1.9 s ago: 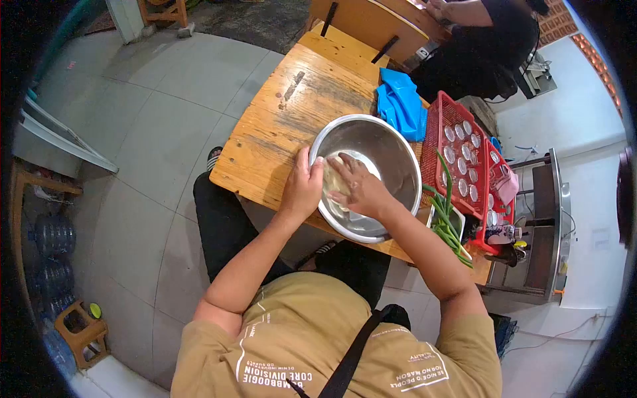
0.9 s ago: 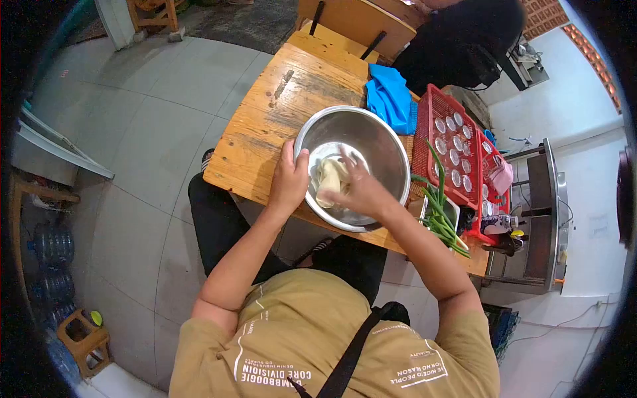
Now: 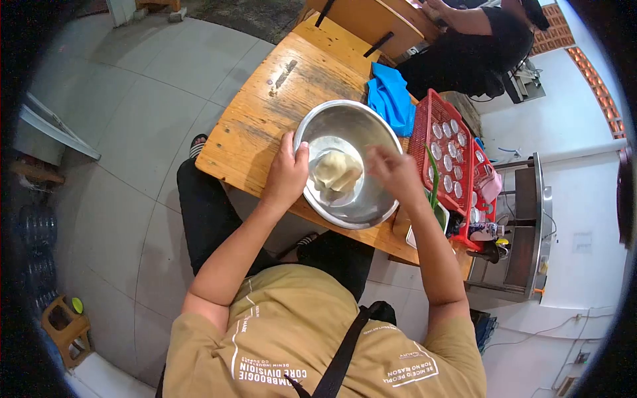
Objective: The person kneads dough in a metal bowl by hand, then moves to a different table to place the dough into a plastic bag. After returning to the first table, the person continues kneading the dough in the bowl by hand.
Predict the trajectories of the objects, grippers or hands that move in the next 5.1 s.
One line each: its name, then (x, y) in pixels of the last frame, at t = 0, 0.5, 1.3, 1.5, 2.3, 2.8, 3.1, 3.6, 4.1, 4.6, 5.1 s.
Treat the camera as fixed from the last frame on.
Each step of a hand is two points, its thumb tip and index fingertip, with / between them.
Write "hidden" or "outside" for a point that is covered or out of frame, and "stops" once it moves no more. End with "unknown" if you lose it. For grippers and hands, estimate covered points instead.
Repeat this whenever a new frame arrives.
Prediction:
pale dough ball: (336, 171) (322, 164) (340, 168) (332, 164) (334, 177) (324, 199) (330, 195) (318, 186) (320, 175) (317, 180) (344, 152)
right hand: (363, 161)/(370, 145) (327, 168)/(328, 148) (332, 178)/(336, 141) (321, 177)/(327, 144) (334, 167)/(333, 135) (310, 180)/(324, 175) (327, 163)/(341, 168) (318, 186)/(327, 142) (322, 162)/(333, 154) (307, 193)/(313, 154) (349, 137)/(357, 128)

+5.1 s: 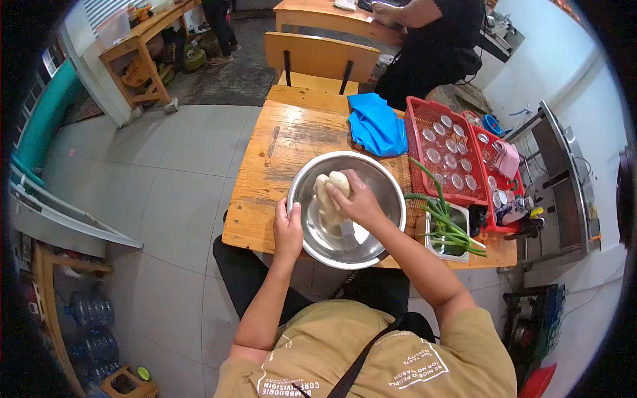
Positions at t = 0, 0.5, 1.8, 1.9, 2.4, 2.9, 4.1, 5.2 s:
pale dough ball: (331, 198) (316, 222) (323, 214) (329, 210) (322, 217) (329, 200) (350, 177) (338, 184)
right hand: (330, 184)/(337, 172) (311, 233)/(320, 196) (322, 221)/(318, 206) (319, 198)/(323, 185) (321, 206)/(325, 171) (325, 206)/(330, 184) (354, 196)/(372, 163) (335, 193)/(347, 159)

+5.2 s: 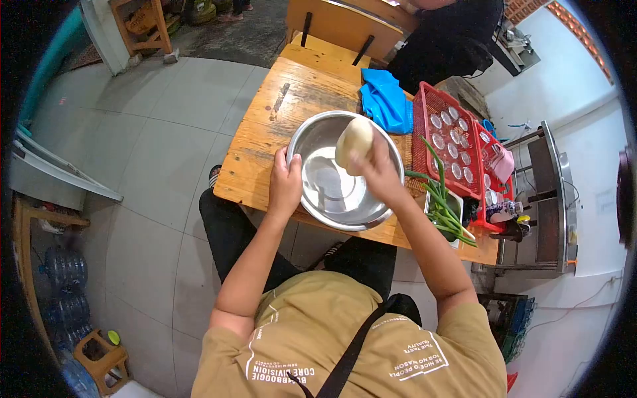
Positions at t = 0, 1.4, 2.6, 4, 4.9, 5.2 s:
pale dough ball: (353, 145) (334, 172) (365, 136) (334, 169) (357, 138) (327, 179)
right hand: (351, 153)/(365, 123) (331, 162)/(344, 136) (368, 126)/(373, 114) (343, 200)/(339, 161) (364, 136)/(365, 120) (343, 150)/(350, 131)

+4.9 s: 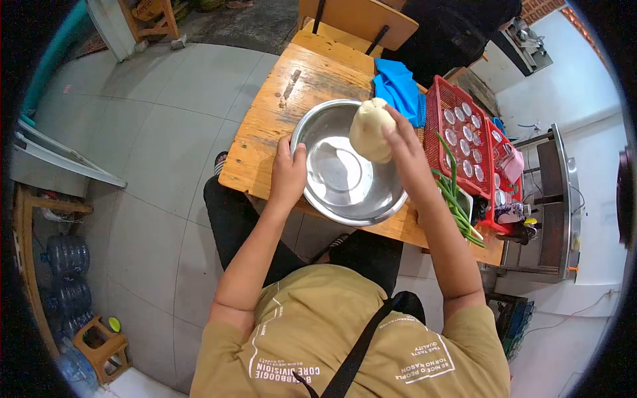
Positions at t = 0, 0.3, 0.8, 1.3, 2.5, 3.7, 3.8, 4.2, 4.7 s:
pale dough ball: (372, 130) (339, 171) (343, 155) (334, 175) (339, 173) (339, 173) (330, 172) (395, 113) (335, 162)
right hand: (379, 128)/(380, 112) (357, 142)/(364, 122) (341, 147)/(343, 131) (353, 198)/(343, 161) (356, 163)/(373, 125) (342, 171)/(347, 136) (333, 179)/(337, 149) (395, 116)/(414, 98) (334, 156)/(338, 122)

